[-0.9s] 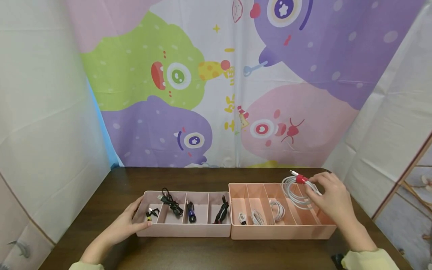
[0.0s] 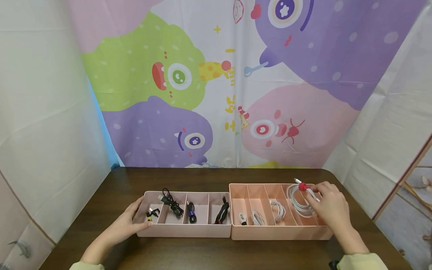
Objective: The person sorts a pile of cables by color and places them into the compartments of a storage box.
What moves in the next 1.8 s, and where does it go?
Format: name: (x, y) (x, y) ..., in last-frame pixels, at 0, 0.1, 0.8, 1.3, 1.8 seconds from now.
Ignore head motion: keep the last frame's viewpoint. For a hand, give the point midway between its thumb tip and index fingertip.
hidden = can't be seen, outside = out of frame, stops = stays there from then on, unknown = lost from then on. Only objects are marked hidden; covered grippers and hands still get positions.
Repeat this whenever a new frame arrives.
coiled white cable with red tie: (302, 197) (302, 198) (299, 203) (297, 205) hidden
right hand: (303, 190) (302, 191) (297, 195) (294, 198) unknown

